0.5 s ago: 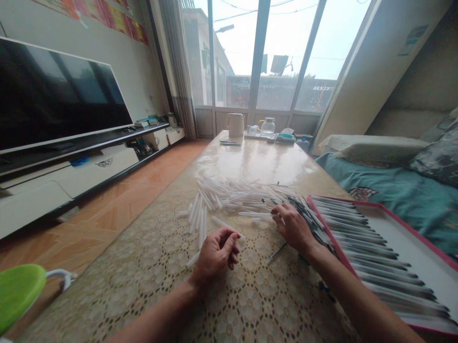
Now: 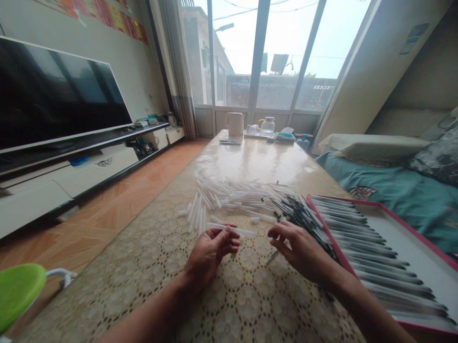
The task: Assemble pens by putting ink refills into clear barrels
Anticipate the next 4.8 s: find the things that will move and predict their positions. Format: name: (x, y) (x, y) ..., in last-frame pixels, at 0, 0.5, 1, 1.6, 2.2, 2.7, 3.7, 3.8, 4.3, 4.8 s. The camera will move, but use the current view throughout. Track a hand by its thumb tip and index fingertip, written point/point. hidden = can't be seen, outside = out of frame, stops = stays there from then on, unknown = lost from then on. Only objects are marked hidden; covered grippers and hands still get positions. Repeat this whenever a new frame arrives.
clear pen barrel: (232, 230) (222, 227) (221, 226) (230, 230) (222, 226) (228, 230) (233, 234) stops
black ink refill: (273, 254) (269, 234) (259, 235) hidden hidden hidden hidden hidden hidden hidden
small black end plug: hidden (234, 251) (234, 251) (235, 253) (236, 255) (256, 235) (258, 240) stops
left hand: (232, 229)/(235, 229) (222, 225)/(224, 227) (219, 223)/(221, 225) (231, 229)/(235, 230) (224, 226)/(227, 225) (232, 229)/(235, 229) (237, 234)/(240, 235) stops
right hand: (274, 243)/(270, 244) (280, 237)/(277, 241) (275, 243)/(274, 248) (274, 230)/(257, 231) (239, 255)/(236, 258) (256, 241)/(255, 237) (259, 238)/(258, 253) (259, 238)/(257, 251) (257, 240)/(256, 247) (258, 240)/(258, 255)

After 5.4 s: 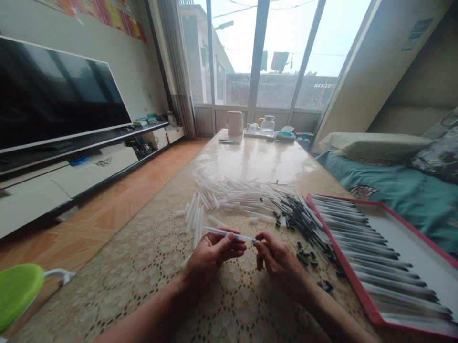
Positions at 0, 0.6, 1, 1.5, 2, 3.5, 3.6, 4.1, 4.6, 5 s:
clear pen barrel: (230, 234) (234, 240) (274, 215) (276, 213) (259, 231) (246, 243) (245, 244) (289, 207) (357, 222) (337, 217)
clear pen cap: (253, 221) (253, 221) (253, 221) (242, 224) (230, 228) (233, 239) (232, 239) hidden hidden hidden
left hand: (236, 235)/(239, 236) (243, 244)/(246, 238) (260, 277)/(266, 268) (254, 222)/(258, 226) (230, 227)/(229, 229) (238, 235)/(235, 239) (239, 235)/(235, 239) (226, 224)/(225, 219) stops
right hand: (255, 243)/(255, 252) (251, 251)/(249, 252) (277, 225)/(273, 231) (279, 226)/(276, 225) (275, 242)/(270, 239) (258, 249)/(259, 261) (257, 249)/(259, 264) (295, 214)/(290, 216) (362, 223)/(363, 225) (337, 222)/(336, 217)

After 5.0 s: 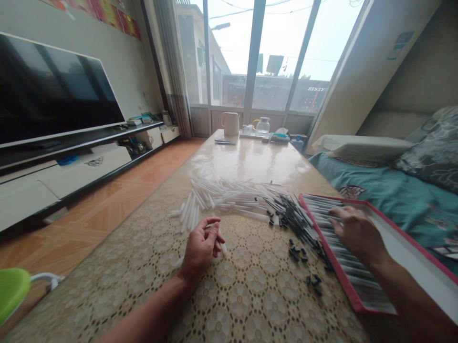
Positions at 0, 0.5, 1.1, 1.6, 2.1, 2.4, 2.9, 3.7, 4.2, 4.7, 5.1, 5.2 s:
clear pen barrel: (252, 215) (248, 216) (226, 230) (221, 228) (214, 225) (216, 226) (219, 224) (224, 230) (225, 230) stops
black ink refill: hidden hidden hidden (283, 220) (251, 235) (246, 234) hidden hidden hidden hidden hidden hidden
small black end plug: hidden hidden hidden hidden hidden hidden hidden (256, 230) (252, 233) (252, 234) (252, 237) (252, 239)
left hand: (222, 224)/(220, 222) (233, 235)/(236, 233) (227, 228)/(231, 229) (220, 224)/(223, 230) (210, 221)/(213, 224) (217, 223)/(221, 227) (218, 225)/(223, 225) (225, 228)/(230, 229) (226, 228)/(232, 230) (228, 229)/(233, 232) (230, 230)/(235, 234) (229, 231)/(234, 235)
right hand: (326, 220)/(325, 216) (264, 216)/(263, 216) (274, 225)/(275, 229) (288, 226)/(289, 230) (264, 242)/(264, 249) (261, 240)/(259, 244) (278, 221)/(272, 220) (260, 229)/(258, 228) (252, 238)/(253, 235) (251, 238)/(252, 236) (252, 237)/(257, 252) (251, 237)/(258, 255)

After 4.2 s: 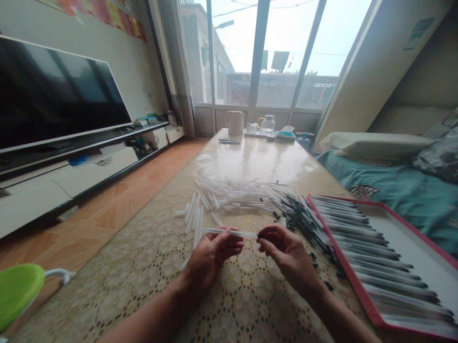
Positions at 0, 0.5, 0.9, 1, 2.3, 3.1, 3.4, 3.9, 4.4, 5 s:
clear pen barrel: (231, 232) (232, 234) (233, 235) (233, 235) (233, 235) (233, 235) (233, 235) (234, 236) (233, 236) (260, 221)
small black end plug: (259, 235) (259, 237) (259, 240) (258, 242) (258, 239) (259, 239) (259, 239) (260, 243) (259, 245) hidden
left hand: (232, 230)/(237, 232) (234, 231)/(239, 233) (236, 232)/(241, 236) (235, 233)/(240, 238) (235, 232)/(239, 236) (236, 233)/(239, 236) (236, 233)/(240, 236) (236, 233)/(241, 237) (238, 236)/(243, 238) (238, 249)/(243, 243)
right hand: (259, 241)/(260, 238) (257, 241)/(259, 239) (258, 240)/(264, 255) (258, 240)/(266, 259) (258, 240)/(261, 254) (258, 241)/(259, 253) (257, 242)/(258, 251) (260, 239)/(262, 257) (258, 244)/(259, 255) (269, 234)/(268, 243)

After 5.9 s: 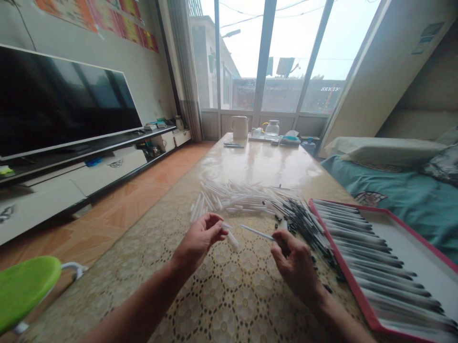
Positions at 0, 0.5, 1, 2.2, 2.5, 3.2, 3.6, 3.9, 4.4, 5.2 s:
clear pen barrel: (259, 233) (252, 237) (249, 243) (323, 213) (353, 230) hidden hidden hidden hidden hidden
clear pen cap: (225, 225) (230, 232) (235, 239) hidden hidden hidden hidden hidden hidden hidden
clear pen barrel: hidden hidden hidden hidden hidden (260, 212) (254, 211) (239, 231) (238, 239) (220, 230)
left hand: (223, 222)/(221, 222) (234, 228)/(232, 231) (239, 235)/(236, 237) (244, 240)/(239, 227) (244, 241)/(242, 230) (243, 241)/(242, 237) (245, 245)/(245, 244) (244, 242)/(246, 234) (239, 235)/(244, 238) (220, 226)/(223, 229)
right hand: (274, 244)/(271, 244) (274, 249)/(274, 253) (261, 250)/(265, 255) (325, 218)/(319, 216) (366, 233)/(361, 233) (280, 214)/(274, 212) (269, 213)/(265, 212) (263, 235)/(259, 236) (307, 234)/(308, 234) (273, 247)/(272, 253)

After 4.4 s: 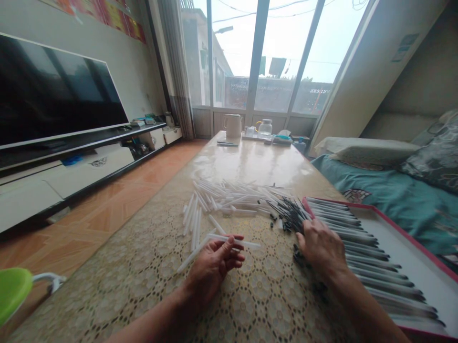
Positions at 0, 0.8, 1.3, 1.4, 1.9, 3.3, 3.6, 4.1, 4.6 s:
clear pen barrel: (235, 241) (216, 232) (234, 239) (235, 245) (225, 234) (231, 239) stops
left hand: (236, 237)/(241, 239) (215, 228)/(218, 231) (231, 237)/(234, 238) (238, 244)/(244, 244) (225, 234)/(230, 234) (235, 237)/(237, 239) (236, 238)/(238, 240) (235, 237)/(238, 241) (237, 239)/(240, 243)
right hand: (302, 232)/(304, 232) (271, 248)/(270, 254) (264, 249)/(261, 245) (263, 251)/(259, 245) (297, 241)/(298, 244) (257, 244)/(257, 244) (257, 243)/(257, 250) (257, 247)/(258, 255) (259, 245)/(260, 263)

